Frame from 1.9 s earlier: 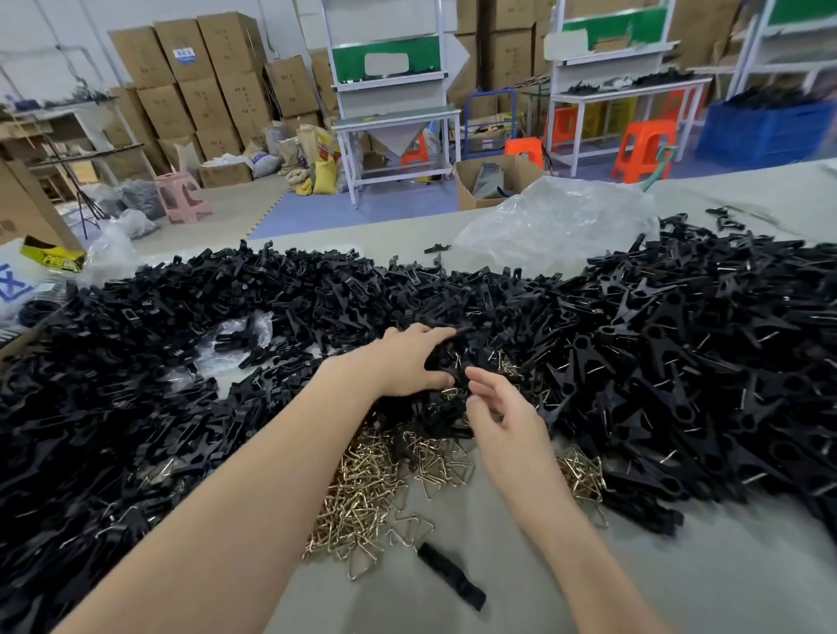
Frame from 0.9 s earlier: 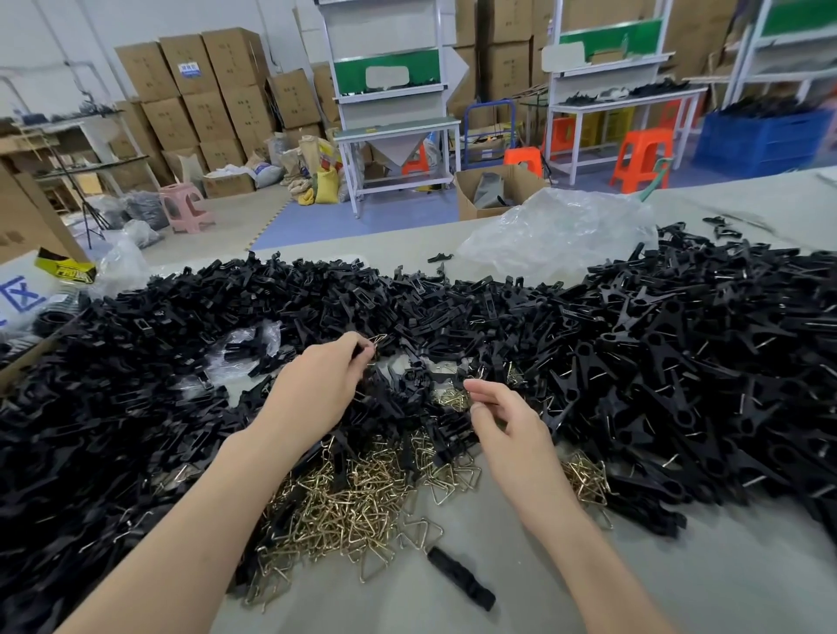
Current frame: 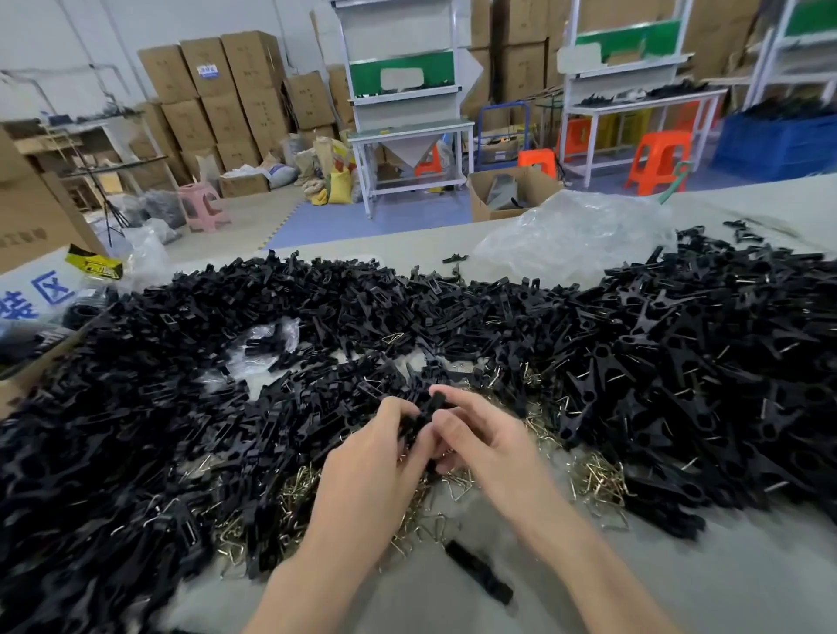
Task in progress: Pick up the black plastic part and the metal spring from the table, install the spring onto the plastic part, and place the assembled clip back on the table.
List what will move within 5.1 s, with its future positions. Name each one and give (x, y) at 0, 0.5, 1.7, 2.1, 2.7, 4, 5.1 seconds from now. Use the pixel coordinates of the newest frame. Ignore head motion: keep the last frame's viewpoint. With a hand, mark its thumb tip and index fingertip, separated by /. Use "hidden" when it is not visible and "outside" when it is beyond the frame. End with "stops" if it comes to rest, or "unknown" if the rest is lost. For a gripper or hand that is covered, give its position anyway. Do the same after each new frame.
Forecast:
black plastic clip half: (433, 405) (447, 423) (457, 411) (453, 411) (456, 415) (449, 413) (441, 433)
black plastic clip half: (411, 426) (408, 406) (430, 409) (431, 408) (443, 413) (443, 411) (433, 437)
brass wire spring: hidden hidden hidden hidden hidden (397, 425) (415, 435)
left hand: (443, 433)/(423, 429) (404, 423)/(407, 394) (430, 434)/(432, 424) (430, 433)/(431, 427) (426, 440)/(447, 413) (400, 432)/(402, 432) (409, 428)/(400, 463)
right hand: (435, 414)/(426, 392) (451, 412)/(440, 407) (442, 427)/(446, 406) (442, 426)/(441, 402) (444, 425)/(427, 410) (431, 441)/(430, 407) (431, 449)/(417, 412)

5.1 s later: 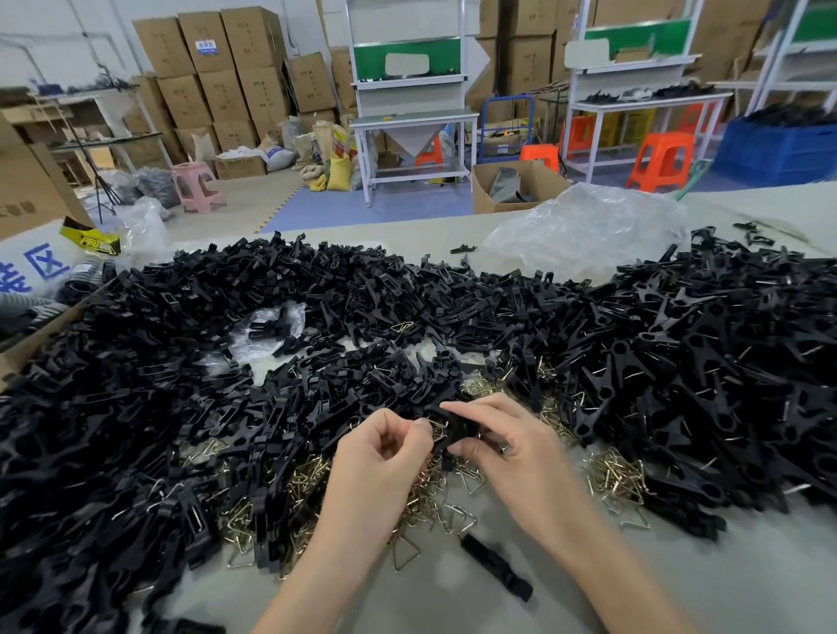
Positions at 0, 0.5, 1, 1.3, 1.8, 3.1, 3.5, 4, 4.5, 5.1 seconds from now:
black plastic clip half: (459, 425) (452, 436) (427, 461) (424, 454) (432, 462) hidden hidden hidden hidden hidden
black plastic clip half: (451, 429) (447, 440) (422, 464) (420, 455) (426, 464) hidden hidden hidden hidden hidden
black plastic clip half: hidden hidden hidden hidden hidden hidden hidden hidden (387, 420) (395, 398)
left hand: (427, 419)/(418, 454) (445, 430)/(430, 462) (473, 460)/(489, 442) (462, 452)/(478, 457) (464, 453)/(483, 469) (413, 433)/(426, 418) (361, 414)/(390, 394) (348, 394)/(366, 379) (390, 429)/(399, 402) (381, 397)/(397, 376)
right hand: (448, 441)/(436, 402) (451, 451)/(432, 416) (437, 473)/(399, 455) (437, 477)/(411, 414) (446, 490)/(404, 461) (450, 443)/(437, 412) (478, 422)/(462, 384) (466, 428)/(460, 414) (465, 414)/(467, 397) (497, 391)/(482, 364)

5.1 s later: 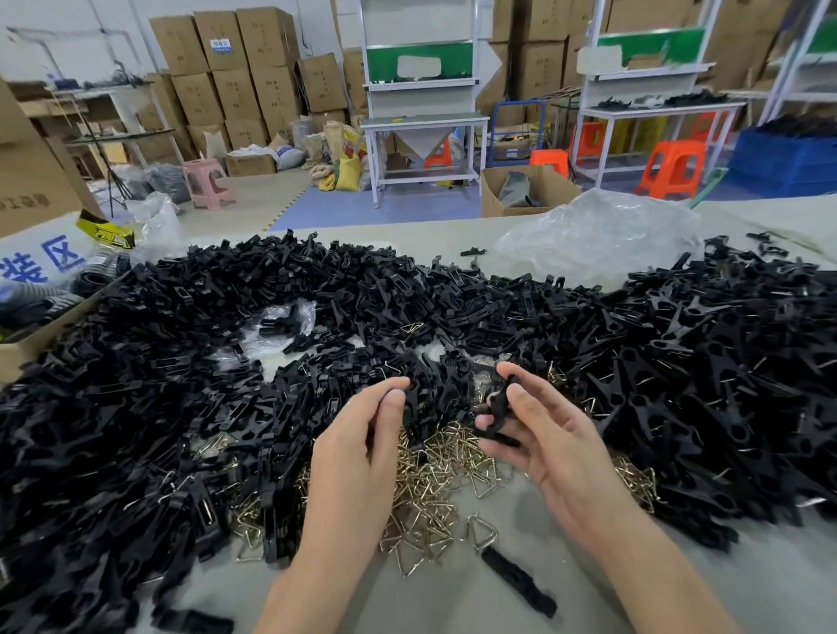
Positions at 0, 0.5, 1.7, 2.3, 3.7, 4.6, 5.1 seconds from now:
black plastic clip half: (500, 405) (473, 412) (470, 415) (500, 398) (461, 424) (448, 448) (434, 454)
black plastic clip half: (408, 397) (443, 401) (456, 412) (495, 395) (456, 431) (446, 457) (431, 457)
brass wire spring: hidden hidden hidden (428, 458) (444, 422) hidden hidden
left hand: (395, 396)/(409, 376) (442, 425)/(438, 393) (438, 426)/(447, 380) (434, 451)/(430, 439) (432, 415)/(439, 427) (473, 442)/(459, 442) (475, 455)/(497, 448)
right hand: (510, 394)/(495, 367) (473, 428)/(463, 393) (460, 424)/(443, 406) (490, 412)/(490, 385) (447, 447)/(449, 406) (453, 465)/(438, 429) (448, 470)/(423, 442)

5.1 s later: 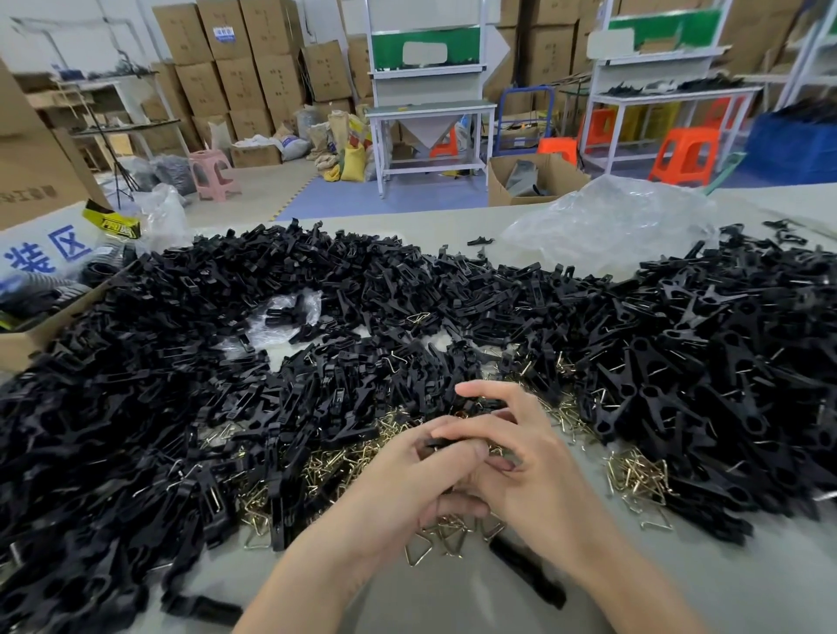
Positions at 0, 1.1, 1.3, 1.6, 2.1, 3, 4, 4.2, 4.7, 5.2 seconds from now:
black plastic clip half: hidden (514, 419) (510, 410) (495, 418) (498, 393) (511, 404) (476, 414) (476, 417) (471, 425) (512, 384)
black plastic clip half: hidden hidden (411, 426) (427, 431) (411, 412) (441, 406) (460, 403) (460, 402) (466, 420) (505, 395)
left hand: (484, 445)/(505, 439) (404, 411)/(398, 381) (404, 425)/(395, 414) (412, 423)/(413, 422) (391, 402)/(397, 409) (435, 397)/(456, 399) (458, 413)/(455, 393) (454, 411)/(454, 392) (455, 411)/(462, 399) (466, 471)/(452, 430)
right hand: (456, 460)/(431, 432) (545, 368)/(530, 360) (498, 403)/(485, 375) (494, 427)/(470, 401) (498, 405)/(495, 358) (486, 407)/(472, 394) (469, 429)/(460, 398) (470, 428)/(461, 404) (461, 442)/(453, 387) (508, 398)/(521, 377)

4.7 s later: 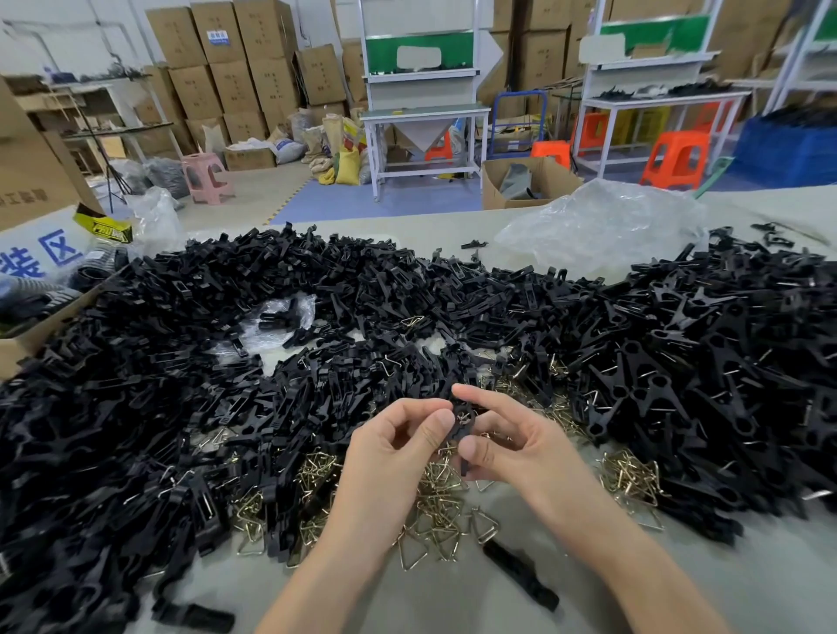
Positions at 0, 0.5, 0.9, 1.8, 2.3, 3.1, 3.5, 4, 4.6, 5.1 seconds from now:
black plastic clip half: (464, 429) (504, 387) (502, 388) (475, 399) (466, 413) (461, 417) (459, 423) (436, 454) (419, 437) (482, 403)
black plastic clip half: (459, 424) (498, 398) (495, 398) (472, 413) (462, 422) (456, 428) (454, 432) (429, 460) (415, 441) (478, 407)
brass wire spring: hidden hidden (436, 426) (431, 420) (442, 414) (443, 421) hidden hidden hidden (484, 408)
left hand: (448, 415)/(455, 402) (460, 475)/(446, 433) (434, 427)/(426, 438) (417, 420)/(439, 414) (428, 405)/(433, 416) (434, 406)/(441, 427) (456, 413)/(461, 434) (499, 449)/(509, 437) (476, 426)/(468, 446) (481, 420)/(490, 404)
right hand: (454, 446)/(446, 391) (501, 401)/(513, 380) (502, 402)/(512, 381) (479, 422)/(482, 397) (463, 439)/(476, 412) (455, 447)/(473, 419) (460, 451)/(469, 418) (447, 456)/(443, 435) (448, 467)/(435, 398) (463, 429)/(466, 396)

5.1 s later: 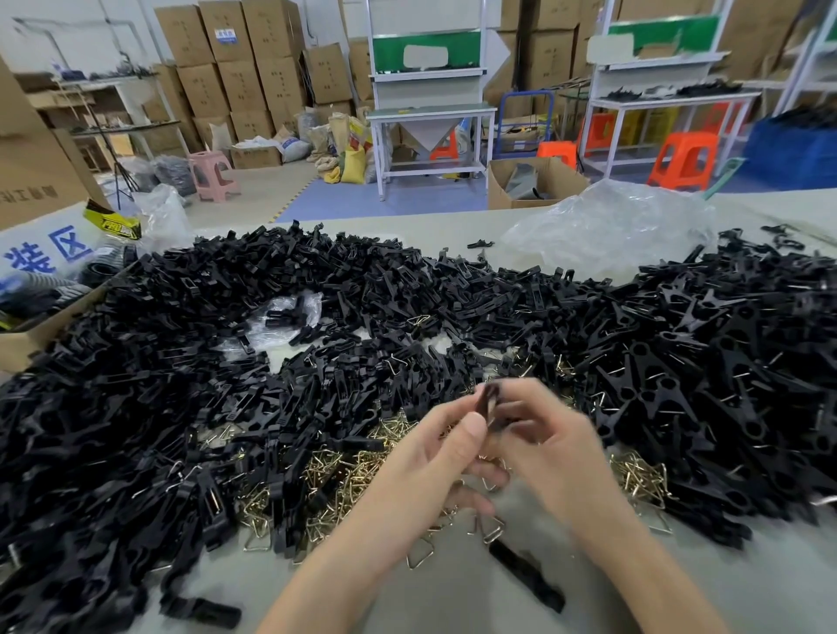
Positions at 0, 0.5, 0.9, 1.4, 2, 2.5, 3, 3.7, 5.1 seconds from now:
black plastic clip half: hidden hidden (356, 402) (460, 417) (489, 436) (452, 469) (492, 394) (489, 401) (507, 385)
black plastic clip half: hidden hidden hidden hidden hidden (442, 430) (421, 396) (459, 386) (499, 384)
left hand: (489, 420)/(497, 403) (386, 418)/(373, 398) (369, 399)/(368, 399) (452, 441)/(472, 421) (375, 390)/(395, 353) (424, 393)/(430, 356) (416, 390)/(430, 374) (455, 422)/(466, 384) (436, 412)/(446, 392)
right hand: (470, 428)/(473, 396) (501, 407)/(484, 390) (498, 410)/(478, 399) (465, 426)/(448, 412) (475, 431)/(468, 421) (428, 455)/(420, 471) (493, 406)/(466, 386) (491, 413)/(476, 377) (490, 410)/(476, 391)

